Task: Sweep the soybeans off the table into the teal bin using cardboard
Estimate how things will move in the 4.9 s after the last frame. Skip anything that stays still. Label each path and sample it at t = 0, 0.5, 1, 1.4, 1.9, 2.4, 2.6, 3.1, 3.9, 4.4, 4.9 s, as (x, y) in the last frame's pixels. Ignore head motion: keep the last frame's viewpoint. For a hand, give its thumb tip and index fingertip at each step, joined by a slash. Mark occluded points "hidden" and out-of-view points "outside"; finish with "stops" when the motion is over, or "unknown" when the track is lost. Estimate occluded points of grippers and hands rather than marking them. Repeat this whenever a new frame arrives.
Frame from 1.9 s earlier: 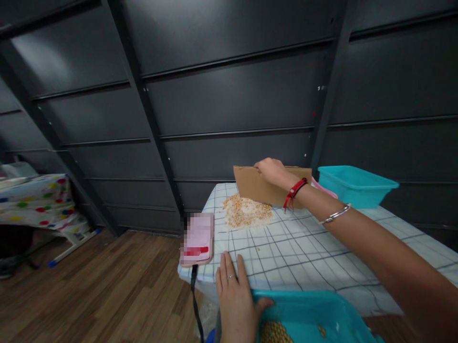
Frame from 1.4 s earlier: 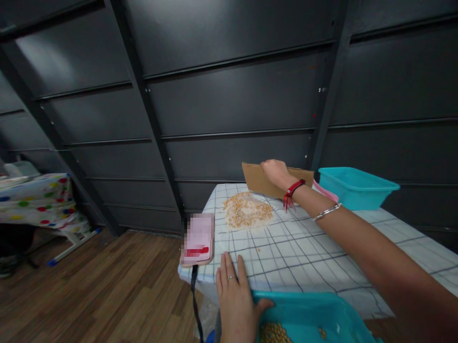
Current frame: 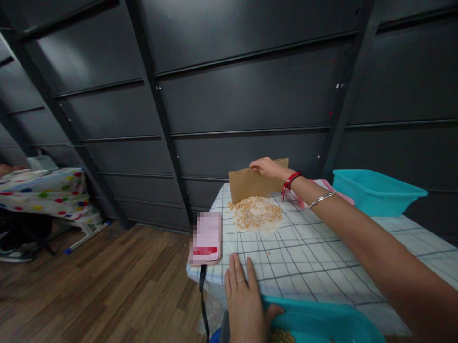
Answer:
brown cardboard sheet: (258, 181) (252, 176) (237, 188) (247, 187) (232, 187) (238, 191) (245, 188) (256, 186) (266, 226) (278, 235) (295, 211)
pile of soybeans: (256, 212) (256, 212) (255, 213) (255, 212) (254, 213) (255, 213) (255, 213) (253, 214) (249, 218) stops
right hand: (249, 175)/(248, 170) (252, 168)/(243, 170) (238, 185)/(237, 181) (257, 174)/(249, 180) (235, 174)/(231, 178) (241, 176)/(238, 183) (249, 171)/(244, 179) (267, 171)/(258, 177) (277, 219)/(271, 226) (299, 225)/(289, 231) (318, 207)/(301, 208)

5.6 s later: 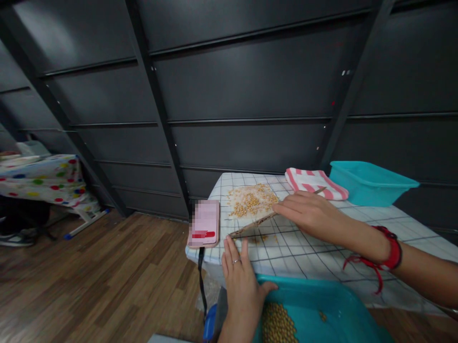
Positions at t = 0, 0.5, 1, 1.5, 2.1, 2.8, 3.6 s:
brown cardboard sheet: (270, 216) (278, 212) (278, 216) (272, 211) (274, 212) (289, 217) (310, 223)
left hand: (265, 280)/(245, 241) (264, 278)/(236, 238) (264, 279)/(234, 238) (265, 279)/(238, 237) (265, 278)/(236, 238) (262, 279)/(236, 237) (267, 281)/(245, 242)
right hand: (286, 208)/(275, 212) (304, 202)/(288, 207) (302, 210)/(289, 214) (292, 205)/(282, 208) (295, 205)/(286, 209) unknown

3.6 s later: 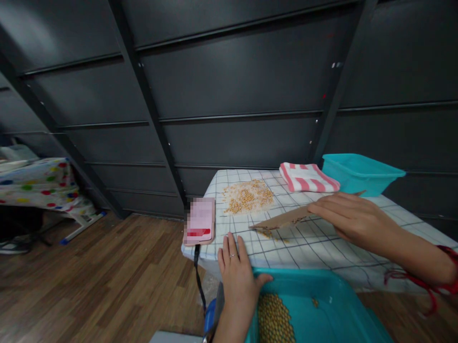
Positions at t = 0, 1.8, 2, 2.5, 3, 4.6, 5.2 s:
brown cardboard sheet: (297, 215) hidden (308, 223) (289, 200) (282, 210) (274, 209) (283, 214)

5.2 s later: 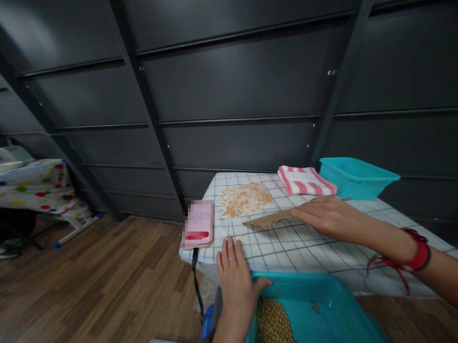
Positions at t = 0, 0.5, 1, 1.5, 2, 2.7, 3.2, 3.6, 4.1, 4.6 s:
brown cardboard sheet: (282, 217) (280, 215) (288, 218) (292, 224) (275, 227) (282, 226) (297, 222) (305, 232) (309, 233) (313, 234)
left hand: (259, 274)/(239, 241) (260, 274)/(239, 240) (258, 274)/(238, 240) (258, 275)/(236, 240) (258, 271)/(232, 237) (260, 274)/(230, 237) (260, 278)/(239, 241) stops
right hand: (306, 210)/(290, 214) (304, 210)/(291, 214) (314, 214)/(296, 219) (323, 220)/(301, 226) (297, 221)/(286, 226) (309, 212)/(294, 218) (331, 212)/(312, 218) (341, 223)/(317, 229) (347, 225)/(318, 229) (352, 229)/(328, 234)

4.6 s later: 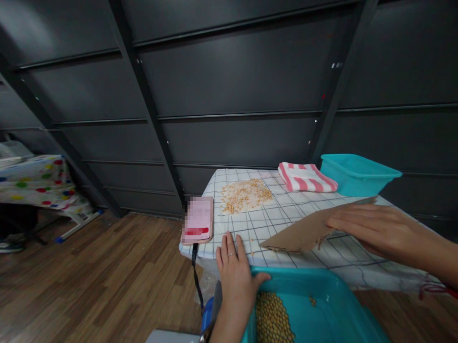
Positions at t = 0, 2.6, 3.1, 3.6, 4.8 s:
brown cardboard sheet: (313, 230) hidden (350, 267) hidden (364, 255)

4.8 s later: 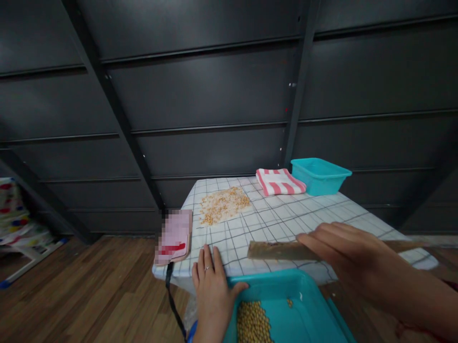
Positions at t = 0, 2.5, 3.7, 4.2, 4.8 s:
brown cardboard sheet: (304, 251) (253, 183) hidden (226, 172) (230, 167)
right hand: (327, 245)/(301, 249) (229, 161)/(231, 156) unknown

